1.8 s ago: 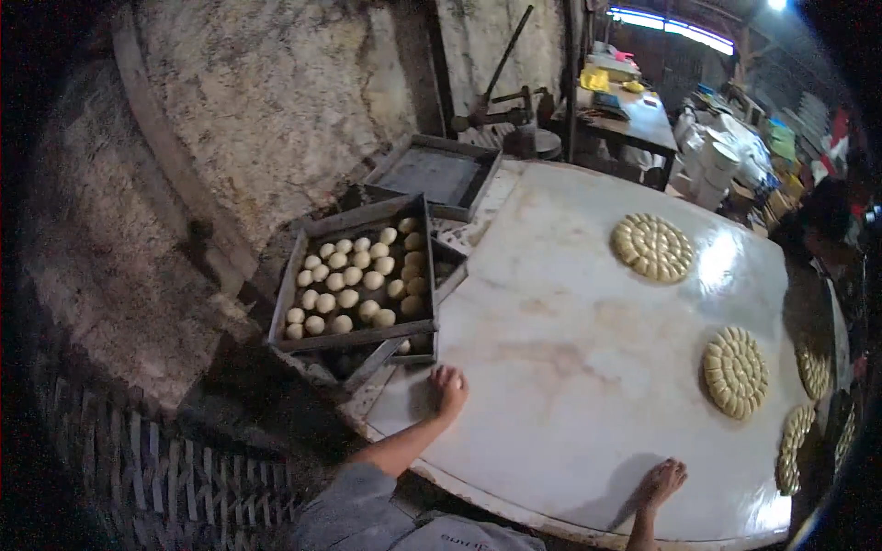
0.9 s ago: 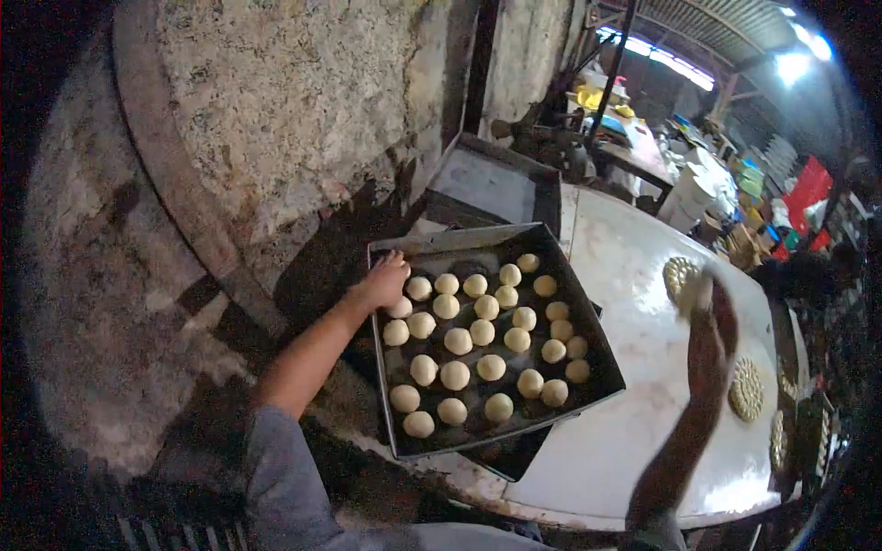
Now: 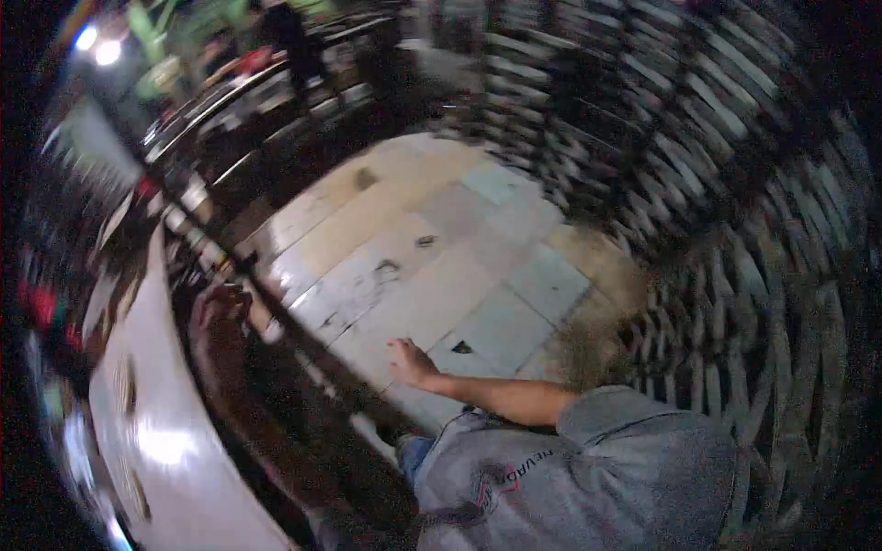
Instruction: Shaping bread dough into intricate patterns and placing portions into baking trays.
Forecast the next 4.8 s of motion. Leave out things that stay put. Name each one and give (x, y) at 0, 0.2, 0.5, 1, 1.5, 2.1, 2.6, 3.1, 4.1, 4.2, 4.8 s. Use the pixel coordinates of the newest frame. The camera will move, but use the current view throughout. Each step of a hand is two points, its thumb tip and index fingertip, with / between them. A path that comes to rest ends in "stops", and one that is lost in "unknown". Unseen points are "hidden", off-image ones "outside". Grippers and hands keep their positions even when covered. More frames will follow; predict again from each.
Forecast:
deep dark metal baking tray: hidden hidden (613, 115) (613, 115) (613, 115) hidden hidden (408, 181) outside hidden outside
left hand: (234, 314)/(239, 276) (403, 226)/(408, 211) (473, 146)/(476, 143) (502, 108)/(506, 110) (497, 179)/(503, 184) (520, 259)/(515, 269) (523, 327)/(522, 330) (463, 366)/(462, 365) (356, 518)/(353, 515) (343, 521)/(344, 520) (227, 472)/(232, 468)
right hand: (387, 366)/(390, 345) (477, 318)/(484, 308) (520, 253)/(522, 257) (566, 312)/(567, 310) (603, 210)/(598, 218) (598, 166)/(590, 172) (559, 161)/(548, 160) (420, 208)/(425, 217) (172, 491)/(173, 496) outside (160, 456)/(167, 463)

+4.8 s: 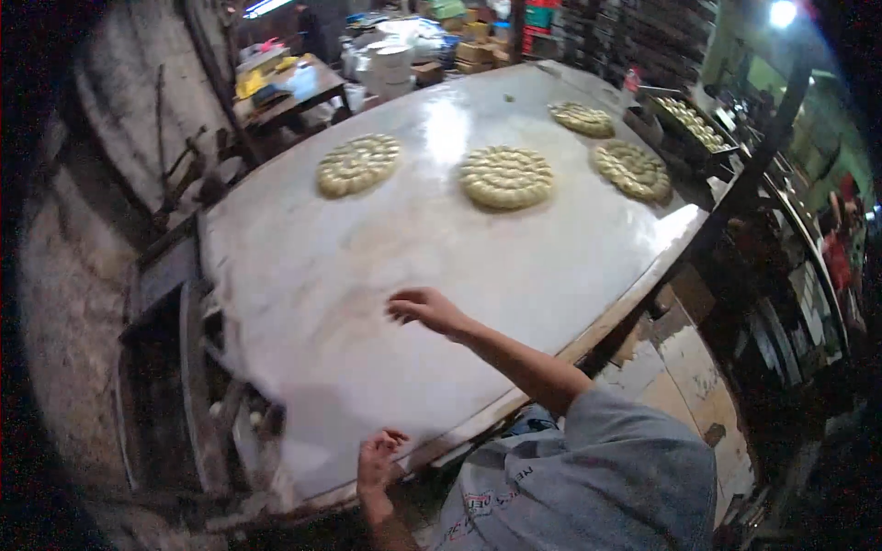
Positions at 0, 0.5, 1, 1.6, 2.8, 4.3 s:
dough ball: hidden (485, 220) (521, 310) (423, 371) (404, 371) hidden
dough ball: hidden hidden (542, 288) (567, 272) (566, 263) hidden
left hand: (391, 440)/(399, 439) (509, 200)/(489, 213) (537, 299)/(536, 296) (448, 352)/(433, 351) (414, 361)/(405, 360) (448, 333)/(419, 312)
right hand: (395, 303)/(387, 304) (589, 279)/(587, 275) (539, 272)/(539, 263) (560, 276)/(571, 265) (556, 265)/(560, 257) (545, 209)/(553, 209)

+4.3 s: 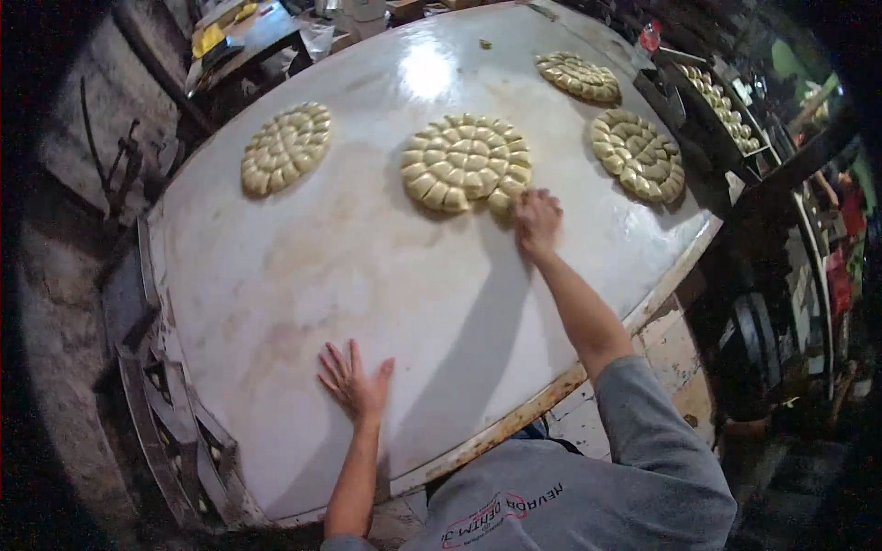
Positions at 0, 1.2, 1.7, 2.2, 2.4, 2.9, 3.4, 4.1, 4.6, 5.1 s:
dough ball: hidden (534, 311) (384, 434) (343, 419) (379, 364) (344, 380) (334, 429) (230, 475) (164, 496) (164, 496)
dough ball: (521, 209) (565, 309) (558, 268) (572, 275) (530, 265) (551, 237) (567, 261) (108, 455) (140, 484) (140, 484)
left hand: (385, 364)/(351, 343) (487, 365)/(466, 358) (380, 416)/(372, 419) (364, 390)/(358, 394) (385, 348)/(383, 351) (346, 369)/(345, 372) (337, 413)/(332, 413) (158, 517)/(137, 499) (394, 456)/(374, 433) (373, 351)/(352, 340)
right hand: (516, 202)/(528, 200) (564, 304)/(574, 290) (559, 251)/(566, 247) (555, 273)/(555, 265) (520, 263)/(526, 261) (539, 226)/(543, 230) (552, 258)/(555, 250) (112, 447)/(102, 429) (398, 327)/(400, 319) (534, 184)/(536, 186)

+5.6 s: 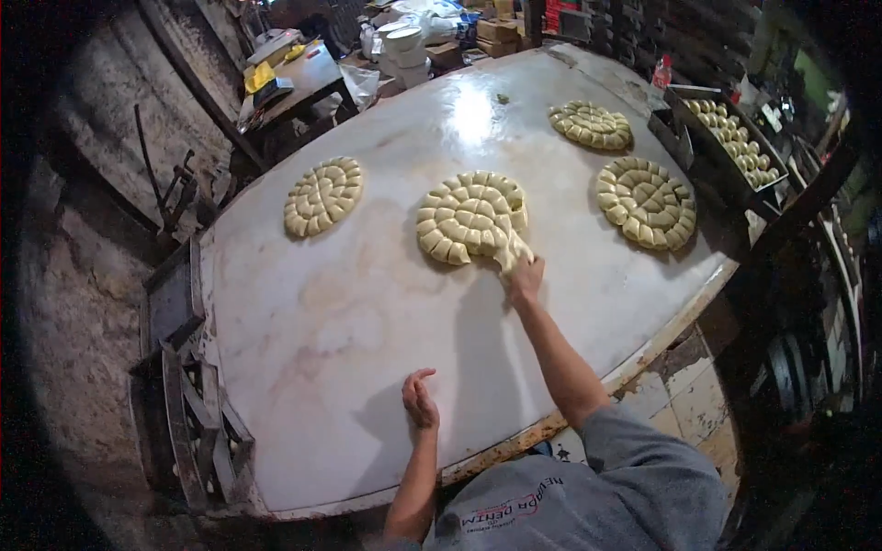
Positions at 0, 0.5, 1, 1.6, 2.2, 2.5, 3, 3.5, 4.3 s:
dough ball: hidden (436, 410) (382, 394) (379, 396) (365, 417) (276, 485) (161, 474) stops
dough ball: (514, 253) (473, 373) (554, 302) (532, 284) (567, 299) (508, 351) (130, 415) (171, 455) (171, 455)
left hand: (417, 379)/(430, 373) (432, 411)/(429, 396) (396, 374)/(391, 379) (380, 382)/(378, 382) (370, 406)/(364, 403) (278, 492)/(272, 475) (176, 506)/(172, 499) (364, 453)/(361, 446) (372, 380)/(370, 380)
right hand: (522, 255)/(528, 256) (475, 374)/(486, 359) (542, 305)/(555, 290) (519, 282)/(526, 279) (551, 293)/(557, 288) (502, 343)/(498, 332) (130, 421)/(128, 408) (493, 340)/(495, 338) (497, 213)/(504, 202)

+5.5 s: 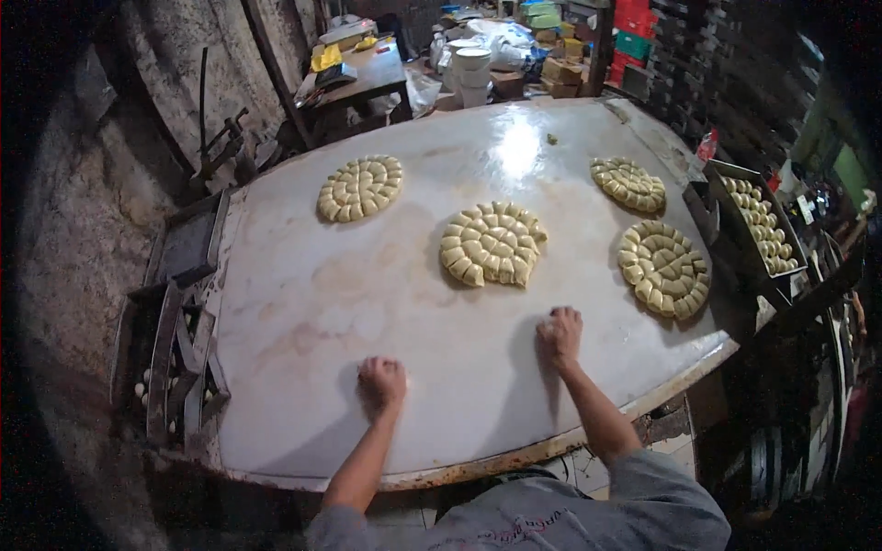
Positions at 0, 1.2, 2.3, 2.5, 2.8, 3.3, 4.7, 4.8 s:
dough ball: (380, 376) (332, 437) (137, 410) stops
dough ball: (554, 326) (592, 354) (137, 394) (109, 353) (152, 349) stops
dough ball: hidden hidden hidden hidden hidden hidden (404, 359) (437, 371)
dough ball: hidden hidden hidden hidden hidden hidden (563, 337) (544, 351)
left hand: (399, 367)/(389, 365) (325, 445)/(329, 433) (140, 398)/(130, 377) (124, 350)/(113, 340) (140, 332)/(146, 331) (295, 315)/(294, 315) (425, 357)/(414, 359) (453, 362)/(444, 366)
right hand: (543, 324)/(554, 317) (578, 347)/(584, 344) (153, 387)/(150, 376) (208, 346)/(210, 338) (591, 461)/(584, 464) (623, 420)/(631, 416) (551, 341)/(561, 333) (536, 347)/(544, 339)

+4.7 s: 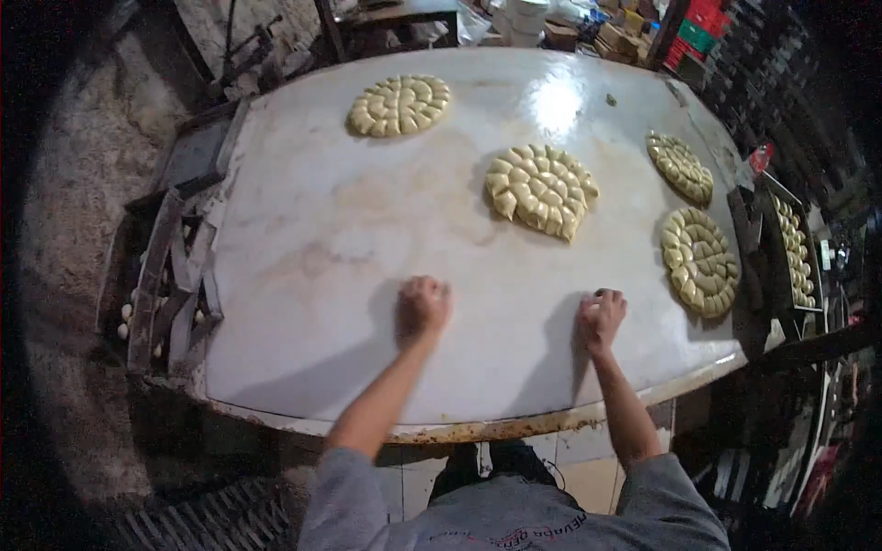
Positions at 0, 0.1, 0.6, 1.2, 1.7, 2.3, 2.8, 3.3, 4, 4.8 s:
dough ball: (423, 299) (457, 318) (408, 321) (379, 358) (120, 264) (144, 292) hidden hidden hidden hidden
dough ball: (595, 309) (572, 318) (587, 309) (599, 334) (244, 261) (163, 259) hidden hidden hidden hidden
dough piece: hidden hidden hidden hidden hidden hidden (521, 209) (476, 208) (424, 343) (415, 337)
left hand: (447, 301)/(435, 301) (478, 312)/(467, 314) (415, 316)/(412, 315) (387, 354)/(378, 340) (122, 270)/(120, 261) (254, 406)/(270, 385) (437, 319)/(431, 293) (494, 209)/(479, 211) (413, 329)/(418, 328) (422, 342)/(405, 331)
right hand: (582, 310)/(593, 304) (565, 312)/(574, 306) (580, 306)/(586, 301) (589, 322)/(596, 317) (268, 254)/(278, 229) (212, 219)/(220, 211) (626, 320)/(632, 323) (615, 288)/(618, 291) (558, 351)/(554, 344) (624, 325)/(636, 318)

